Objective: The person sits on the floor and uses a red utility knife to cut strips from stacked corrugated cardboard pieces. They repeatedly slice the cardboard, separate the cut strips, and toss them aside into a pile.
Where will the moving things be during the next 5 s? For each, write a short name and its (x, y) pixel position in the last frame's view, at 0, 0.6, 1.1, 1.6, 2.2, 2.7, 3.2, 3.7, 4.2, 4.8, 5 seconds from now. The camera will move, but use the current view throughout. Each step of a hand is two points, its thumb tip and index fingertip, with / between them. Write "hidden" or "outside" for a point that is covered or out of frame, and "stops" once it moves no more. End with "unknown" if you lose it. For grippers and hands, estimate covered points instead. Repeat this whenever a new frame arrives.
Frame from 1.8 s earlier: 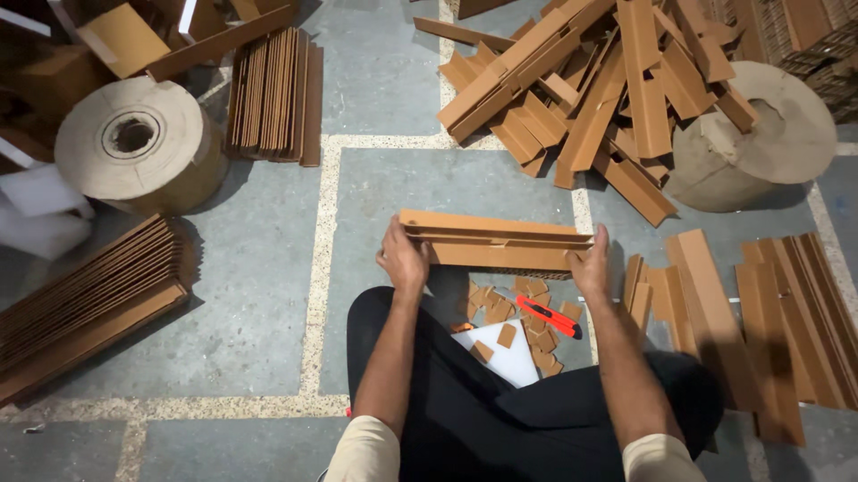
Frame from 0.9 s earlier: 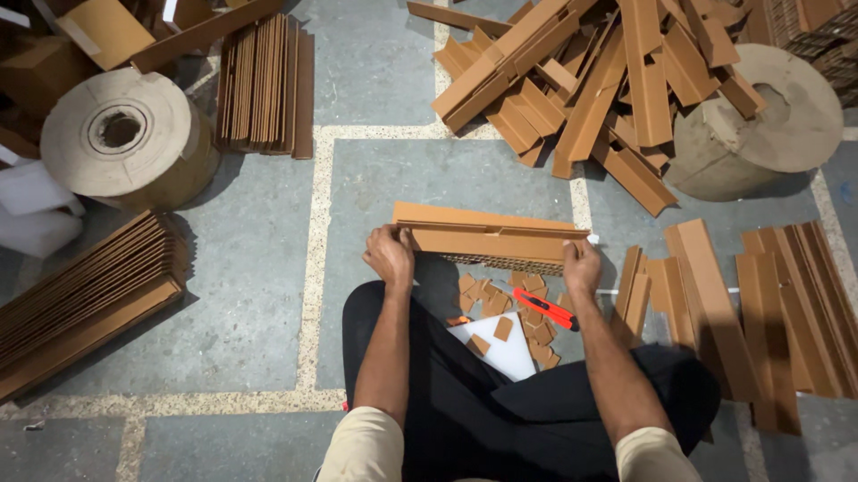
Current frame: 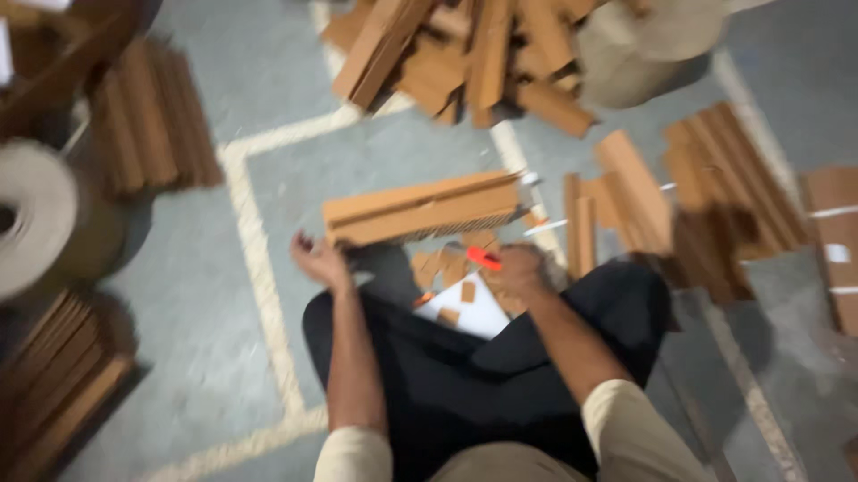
red utility knife: (487, 260) (472, 267) (470, 236) (450, 220) (447, 207) (475, 230) (467, 213) (463, 201) (472, 229) (498, 259) (498, 259)
notched cardboard angle template: (426, 214) (450, 207) (446, 204) (456, 205) (456, 215) (457, 200) (457, 201) (454, 201) (452, 209) (452, 222) (449, 222)
brown cardboard angle strip: (424, 202) (446, 192) (443, 190) (456, 191) (462, 199) (462, 185) (460, 187) (461, 191) (456, 194) (456, 202) (457, 204)
left hand: (318, 240)/(298, 231) (383, 214)/(369, 199) (420, 197)/(427, 190) (433, 199)/(429, 192) (430, 200)/(432, 190) (432, 197)/(435, 182) (441, 194)/(441, 185) (442, 193)/(444, 182) (442, 198)/(446, 191) (425, 235)/(424, 205) (424, 223)/(426, 209)
right hand: (492, 272)/(505, 264) (484, 281)/(474, 260) (469, 252)/(476, 235) (451, 241)/(461, 230) (446, 218)/(458, 219) (473, 248)/(485, 243) (465, 229)/(477, 226) (463, 215)/(475, 211) (474, 242)/(483, 238) (467, 230)/(467, 209) (457, 200)/(451, 195)

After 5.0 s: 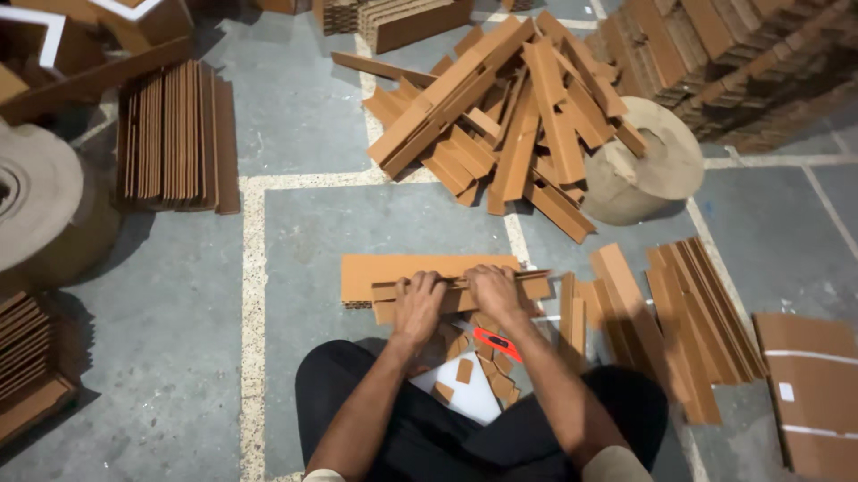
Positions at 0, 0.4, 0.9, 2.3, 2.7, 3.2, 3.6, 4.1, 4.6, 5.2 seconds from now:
notched cardboard angle template: (459, 300) (452, 278) (452, 268) (490, 313) stops
brown cardboard angle strip: (460, 281) (467, 244) (539, 213) (474, 332) (475, 329) (466, 329) (469, 329) (489, 336) (489, 336) (480, 334)
left hand: (439, 298)/(443, 284) (442, 288)/(448, 274) (448, 280)/(449, 267) (472, 357)/(473, 347) (470, 353)/(472, 347) (465, 347)/(469, 338) (466, 350)/(468, 336) (476, 359)/(475, 346) (479, 361)/(478, 343) (475, 355)/(478, 346)
right hand: (473, 280)/(466, 274) (481, 245)/(475, 238) (529, 233)/(528, 222) (484, 342)/(494, 355) (483, 340)/(486, 345) outside (518, 343)/(520, 332) (493, 348)/(489, 340) (488, 346)/(487, 344) (484, 341)/(493, 357)

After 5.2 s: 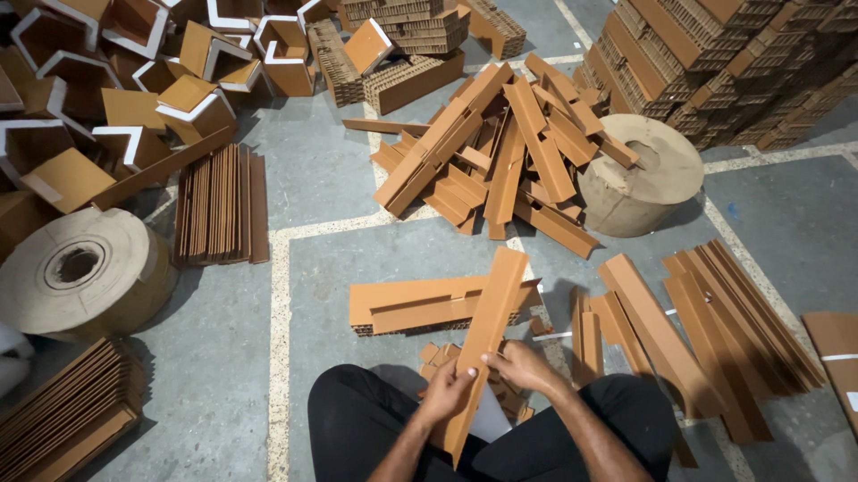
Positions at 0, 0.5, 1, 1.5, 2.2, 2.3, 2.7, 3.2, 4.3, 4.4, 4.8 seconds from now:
brown cardboard angle strip: (481, 349) (463, 354) (465, 352) (497, 366) (444, 332) (436, 327) (437, 321) (524, 128) (524, 114) stops
brown cardboard angle strip: (623, 335) (623, 335) (623, 335) (623, 335) (623, 335) (623, 335) (623, 335) (623, 335) (623, 335) (625, 349) (710, 340)
left hand: (475, 369)/(480, 361) (465, 364)/(472, 368) (472, 364)/(478, 364) (491, 389)/(494, 374) (447, 351)/(451, 342) (441, 349)/(445, 338) (432, 350)/(433, 328) (438, 349)/(435, 328) (447, 353)/(445, 338) (446, 351)/(444, 334) (415, 321)/(412, 304)
right hand: (486, 357)/(500, 374) (474, 344)/(476, 354) (476, 348)/(479, 361) (498, 373)/(488, 359) (521, 376)/(517, 331) (494, 386)/(501, 349) (472, 398)/(469, 380) (557, 223)/(588, 200) (646, 411)/(659, 405) (653, 414)/(667, 407) (707, 390)/(724, 380)

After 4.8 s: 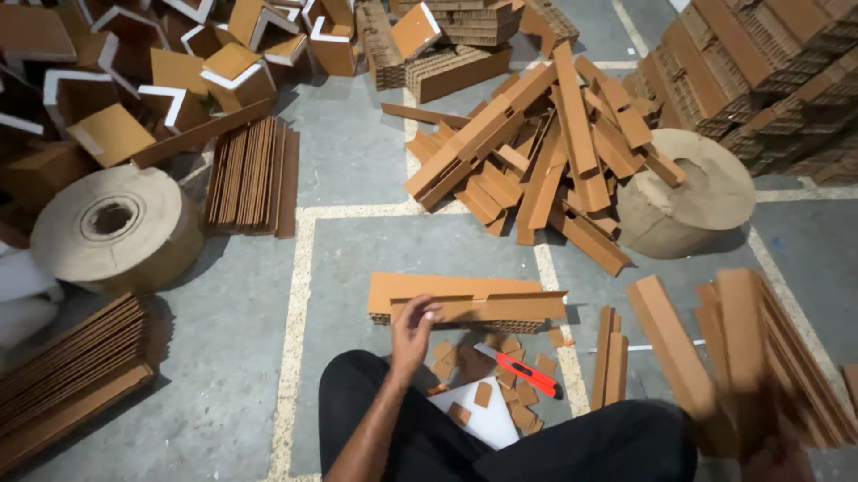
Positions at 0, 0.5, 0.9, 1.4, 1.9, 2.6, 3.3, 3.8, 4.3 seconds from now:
notched cardboard angle template: (479, 308) (479, 308) (479, 308) (473, 297) (487, 342) (460, 298) stops
brown cardboard angle strip: (745, 359) (607, 324) (594, 329) (570, 317) (449, 282) (453, 276) stops
left hand: (435, 309)/(433, 291) (337, 302)/(425, 287) (314, 175)/(385, 199) (429, 302)/(427, 282) (442, 323)/(452, 315) (383, 281)/(365, 267) (379, 282)/(367, 278) stops
right hand: (730, 407)/(748, 399) (642, 349)/(634, 337) (630, 341)/(623, 324) (619, 338)/(606, 317) (500, 280)/(492, 274) (522, 291)/(540, 270) (544, 278)/(575, 261) (528, 299)/(540, 285) (532, 290)/(544, 276)

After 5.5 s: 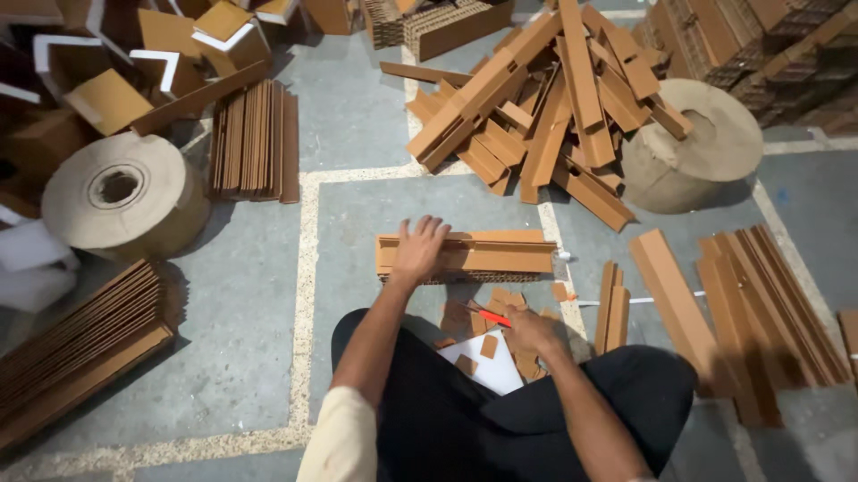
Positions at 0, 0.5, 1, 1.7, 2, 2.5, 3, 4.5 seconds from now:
red utility knife: (493, 317) (492, 241) (467, 223) (474, 219) (497, 232) (487, 228) (480, 225) (545, 298)
notched cardboard angle template: (469, 257) (474, 220) (474, 218) (471, 225) (483, 221) (474, 224) (471, 220) (461, 234)
brown cardboard angle strip: (469, 242) (477, 212) (484, 219) (471, 224) (476, 216) (479, 218) (487, 222) (476, 225)
left hand: (437, 253)/(445, 227) (450, 215)/(455, 213) (461, 216)/(457, 212) (460, 224)/(462, 211) (462, 222)/(470, 206) (464, 213)/(465, 206) (466, 220)/(474, 206) (442, 241)/(448, 222)
right hand: (504, 331)/(508, 315) (491, 263)/(499, 251) (473, 254)/(484, 246) (469, 242)/(477, 238) (486, 261)/(496, 253) (485, 251)/(497, 248) (484, 250)/(496, 250) (474, 218)/(472, 214)

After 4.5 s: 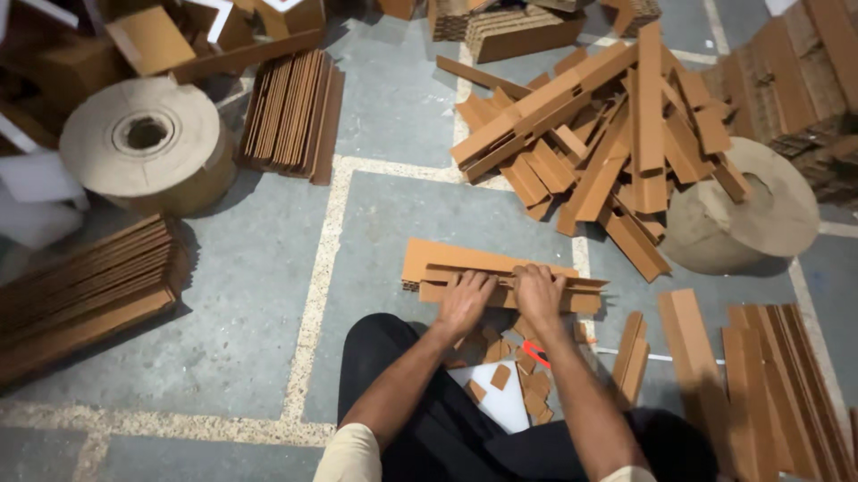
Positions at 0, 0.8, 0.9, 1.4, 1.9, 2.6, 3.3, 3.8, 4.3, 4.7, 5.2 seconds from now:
notched cardboard angle template: (507, 293) (509, 298) (509, 298) (509, 298) (509, 298) (509, 298) (507, 289) (504, 305) (510, 320) (491, 292) (487, 279)
brown cardboard angle strip: (509, 276) (659, 326) (635, 329) (573, 351) (531, 346) (592, 212) (659, 141) stops
brown cardboard angle strip: (697, 368) (697, 368) (697, 368) (697, 368) (697, 368) (697, 368) (702, 370) (697, 372) (530, 257) (488, 270) (486, 268)
left hand: (484, 294)/(493, 276) (571, 373)/(574, 334) (577, 370)/(577, 349) (549, 377)/(546, 368) (551, 384)/(554, 380) (600, 231)/(587, 244) (463, 285)/(466, 265) (459, 290)/(465, 283) (470, 297)/(480, 290) (452, 277)/(457, 272) (413, 252)/(398, 238)
right hand: (519, 277)/(517, 272) (619, 338)/(606, 345) (607, 351)/(606, 344) (573, 371)/(572, 358) (567, 351)/(560, 357) (551, 411)/(548, 384) (716, 417)/(758, 403) (709, 424)/(742, 418) (577, 286)/(574, 276) (540, 272)/(545, 255) (563, 300)/(582, 280)

